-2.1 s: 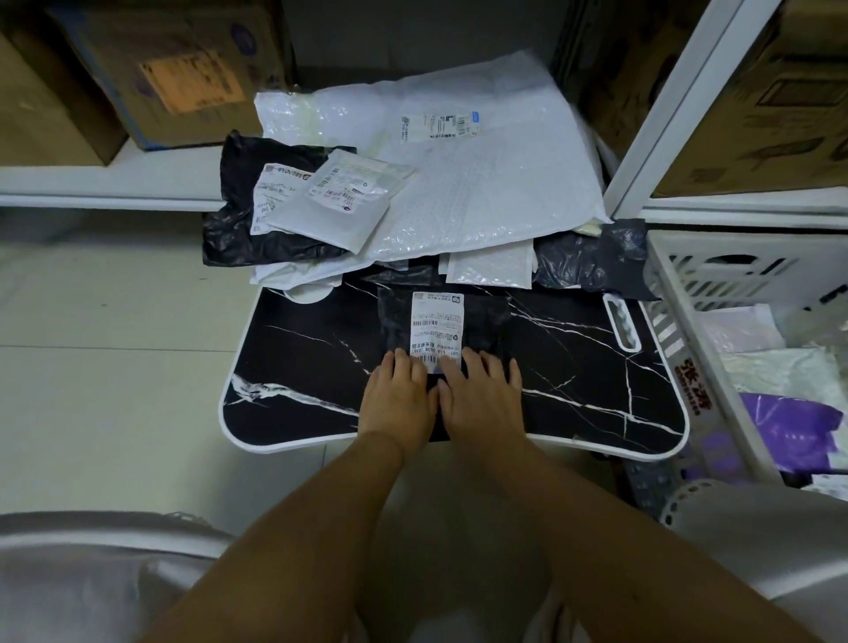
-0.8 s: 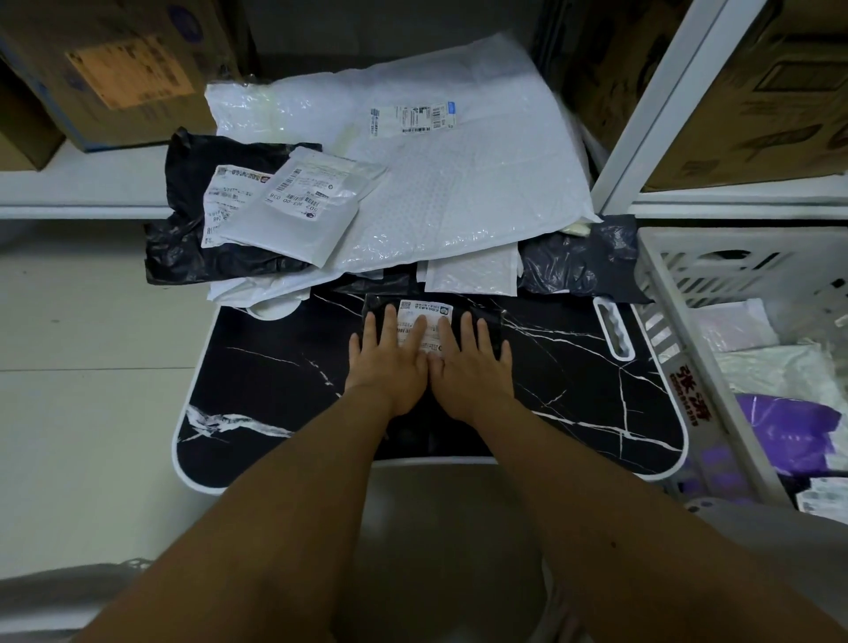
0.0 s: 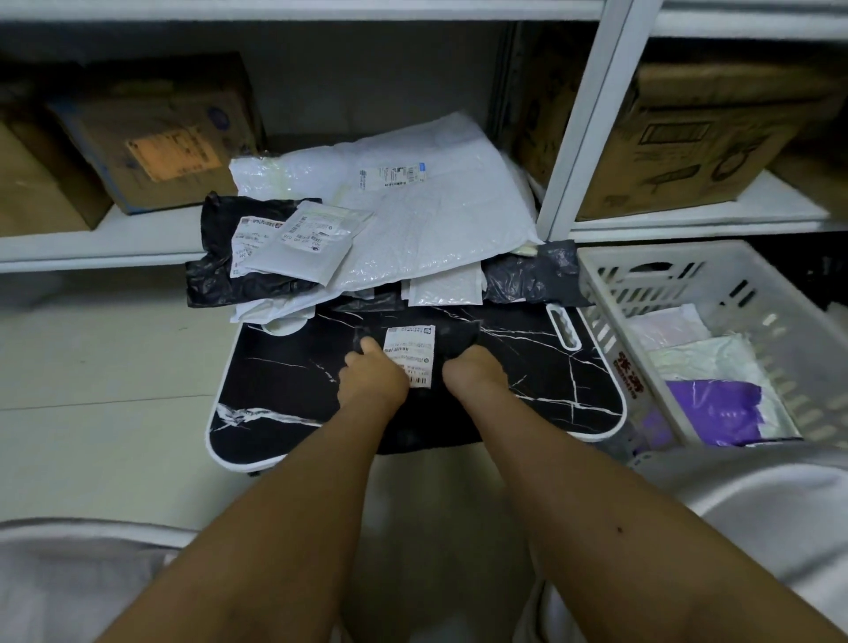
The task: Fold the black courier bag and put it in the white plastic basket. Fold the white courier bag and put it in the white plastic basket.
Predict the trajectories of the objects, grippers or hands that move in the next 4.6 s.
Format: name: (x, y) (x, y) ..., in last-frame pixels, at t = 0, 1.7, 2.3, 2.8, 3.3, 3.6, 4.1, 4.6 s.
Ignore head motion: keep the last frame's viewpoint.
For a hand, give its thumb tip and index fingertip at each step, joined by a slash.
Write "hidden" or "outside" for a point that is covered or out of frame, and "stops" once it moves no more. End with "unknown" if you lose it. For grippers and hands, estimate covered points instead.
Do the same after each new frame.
small black courier bag with white label: (417, 355) (647, 330) stops
small white courier bag: (309, 241) (309, 241) (309, 241) (309, 241) (309, 241) (309, 241) (315, 239) (363, 243)
left hand: (388, 363)/(365, 344) (618, 265)/(616, 263) (626, 284)/(621, 288) (624, 282)/(618, 285) (583, 243)/(583, 239) (431, 246)/(428, 230) (278, 283)/(272, 261) (318, 305)/(318, 278)
right hand: (450, 364)/(459, 367) (645, 353)/(653, 360) unknown

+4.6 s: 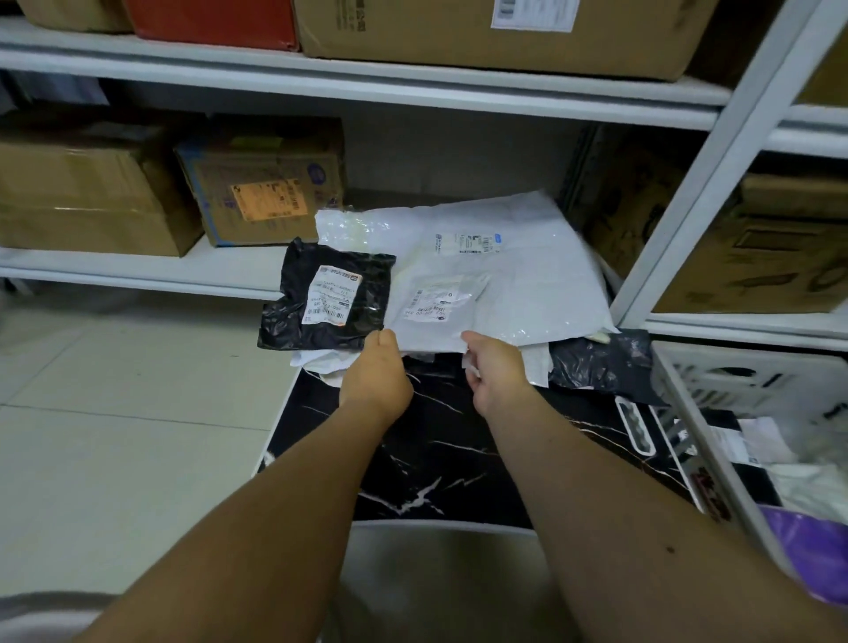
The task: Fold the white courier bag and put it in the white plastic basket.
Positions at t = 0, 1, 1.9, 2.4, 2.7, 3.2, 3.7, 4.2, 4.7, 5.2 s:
small white courier bag: (435, 310) (451, 430) (448, 421) (446, 432) (446, 437) (446, 439) (444, 448) (444, 456) (461, 459) (569, 419)
left hand: (387, 371)/(391, 342) (439, 445)/(429, 400) (442, 448)/(449, 420) (442, 424)/(445, 406) (436, 416)/(430, 384) (439, 426)/(436, 388) (450, 479)/(443, 434) (446, 475)/(443, 434) (456, 468)/(444, 455) (525, 412)/(507, 368)
right hand: (463, 339)/(462, 336) (467, 438)/(477, 417) (443, 458)/(443, 423) (447, 417)/(444, 406) (447, 418)/(450, 387) (448, 419)/(462, 391) (450, 458)/(454, 424) (470, 463)/(478, 450) (479, 478)/(476, 474) (588, 418)/(592, 420)

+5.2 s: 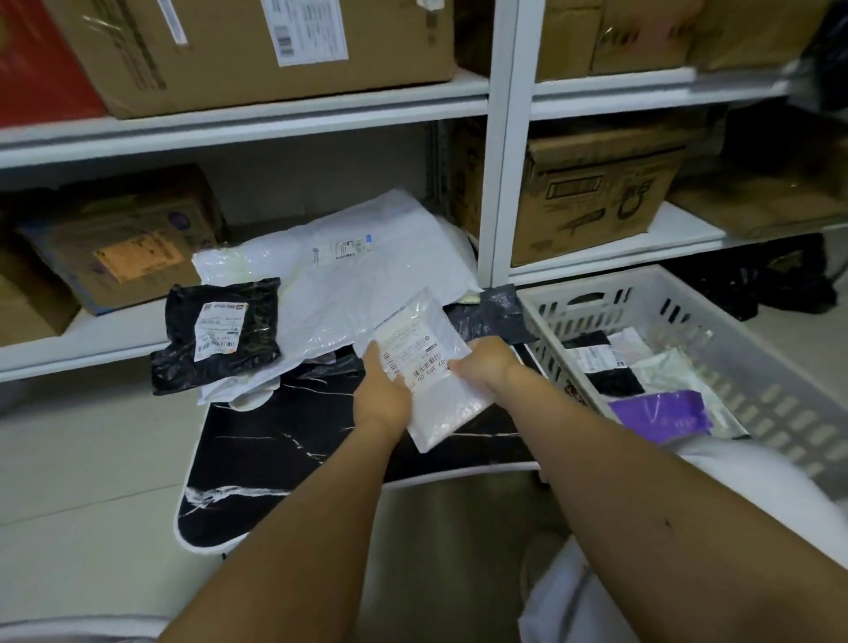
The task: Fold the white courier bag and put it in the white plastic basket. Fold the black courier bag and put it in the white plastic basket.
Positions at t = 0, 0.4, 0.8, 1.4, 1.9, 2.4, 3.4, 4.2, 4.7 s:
small white courier bag: (427, 367) (503, 308) (588, 288) (643, 350) (645, 352) (644, 353) (631, 355) stops
crinkled black courier bag with red-marked label: (217, 331) (217, 331) (217, 331) (217, 331) (217, 331) (217, 331) (217, 331) (257, 320) (400, 356)
left hand: (395, 373)/(375, 342) (463, 311)/(464, 303) (554, 299)/(560, 287) (599, 361)/(600, 346) (597, 384)/(606, 368) (600, 373)/(612, 359) (365, 335)/(361, 327) (278, 355)/(286, 310) (351, 381)/(339, 368)
right hand: (447, 363)/(455, 364) (545, 302)/(557, 309) (622, 316)/(649, 288) (668, 374)/(663, 361) (622, 373)/(628, 358) (627, 365)/(632, 366) (449, 326)/(454, 334) (315, 301)/(321, 335) (414, 403)/(411, 393)

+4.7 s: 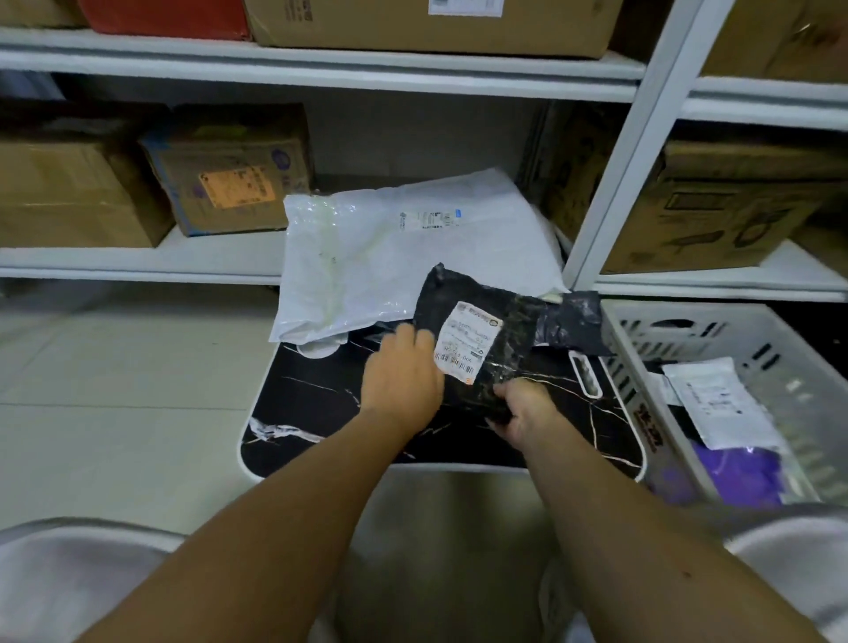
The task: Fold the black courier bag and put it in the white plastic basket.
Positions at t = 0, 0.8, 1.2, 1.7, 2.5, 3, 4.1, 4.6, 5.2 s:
crinkled black courier bag with red-marked label: (473, 342) (441, 389) (436, 394) (437, 396) (434, 402) stops
left hand: (437, 358)/(425, 342) (406, 385)/(399, 343) (439, 441)/(430, 402) (438, 409)/(433, 370) (439, 392)/(436, 360) (437, 382)/(412, 355) (438, 438)/(429, 402) (436, 433)/(423, 397) (385, 411)/(364, 395)
right hand: (488, 394)/(488, 383) (475, 405)/(488, 394) (441, 462)/(449, 441) (448, 405)/(448, 382) (442, 387)/(443, 363) (450, 382)/(468, 360) (446, 437)/(456, 415) (449, 434)/(460, 401) (508, 406)/(500, 389)

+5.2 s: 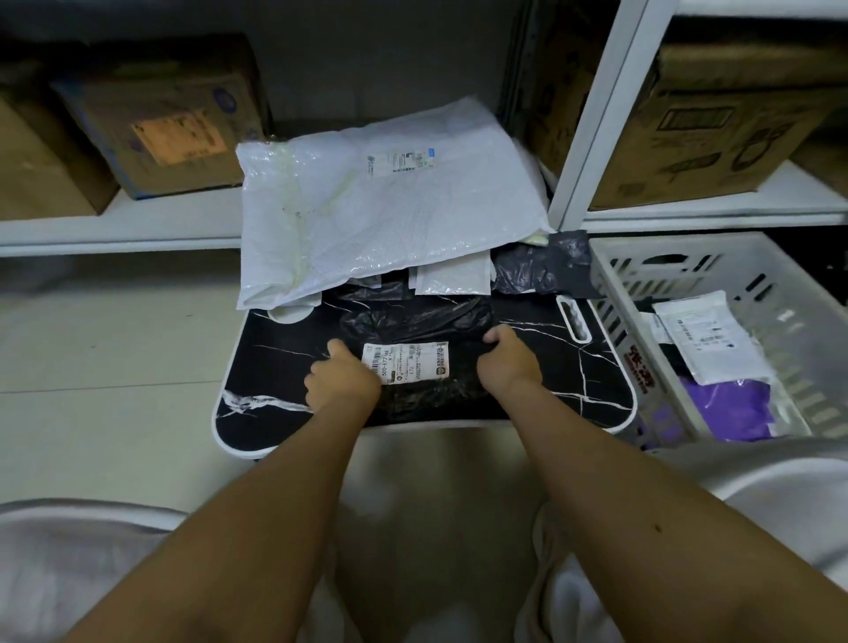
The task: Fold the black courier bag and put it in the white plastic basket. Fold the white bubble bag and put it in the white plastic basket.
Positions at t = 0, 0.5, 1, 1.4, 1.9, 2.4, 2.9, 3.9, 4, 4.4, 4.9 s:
crinkled black courier bag with red-marked label: (415, 358) (580, 290) (794, 334) (772, 424) (788, 431) (802, 438) (757, 452) (746, 428) (745, 425) (739, 413) (739, 413)
left hand: (362, 372)/(338, 356) (514, 309)/(508, 309) (719, 336)/(695, 350) (737, 421)/(711, 421) unknown
right hand: (490, 357)/(482, 340) (664, 289)/(670, 283) outside (832, 432)/(826, 436) unknown

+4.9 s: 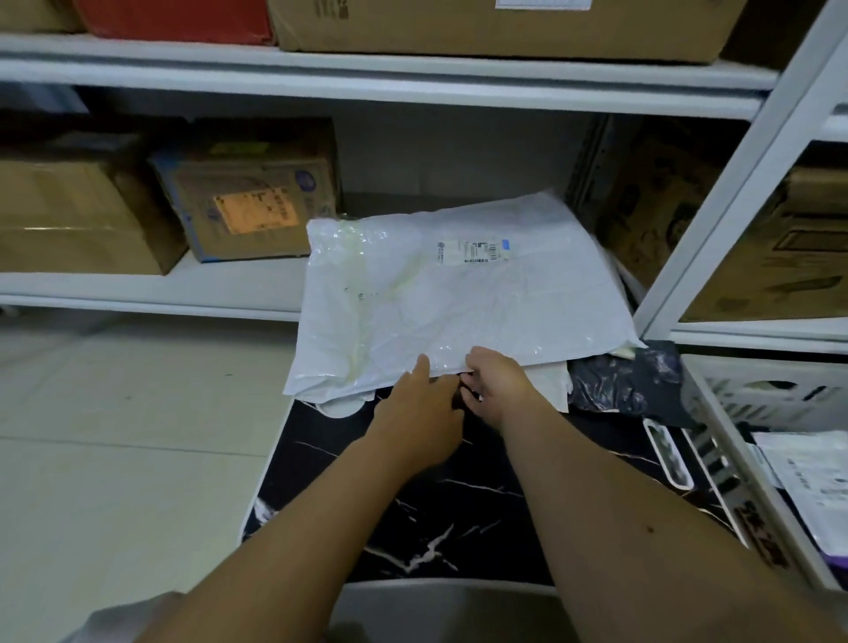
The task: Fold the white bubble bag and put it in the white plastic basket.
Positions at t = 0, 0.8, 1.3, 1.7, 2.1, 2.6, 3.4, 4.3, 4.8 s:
large white bubble bag: (453, 292) (496, 388) (475, 432) (469, 427) (466, 426) (468, 428) (472, 430) (477, 431) (470, 433)
left hand: (456, 406)/(455, 372) (385, 537)/(390, 502) (441, 518)/(412, 470) (473, 526)/(449, 474) (462, 505)/(440, 466) (428, 486)/(396, 447) (449, 393)/(416, 370) (468, 425)/(440, 387) (465, 479)/(439, 436)
right hand: (465, 361)/(462, 351) (525, 489)/(517, 497) (517, 525)/(523, 495) (478, 543)/(487, 497) (493, 513)/(504, 497) (463, 490)/(476, 444) (513, 388)/(525, 364) (496, 426)/(527, 392) (482, 476)/(513, 440)

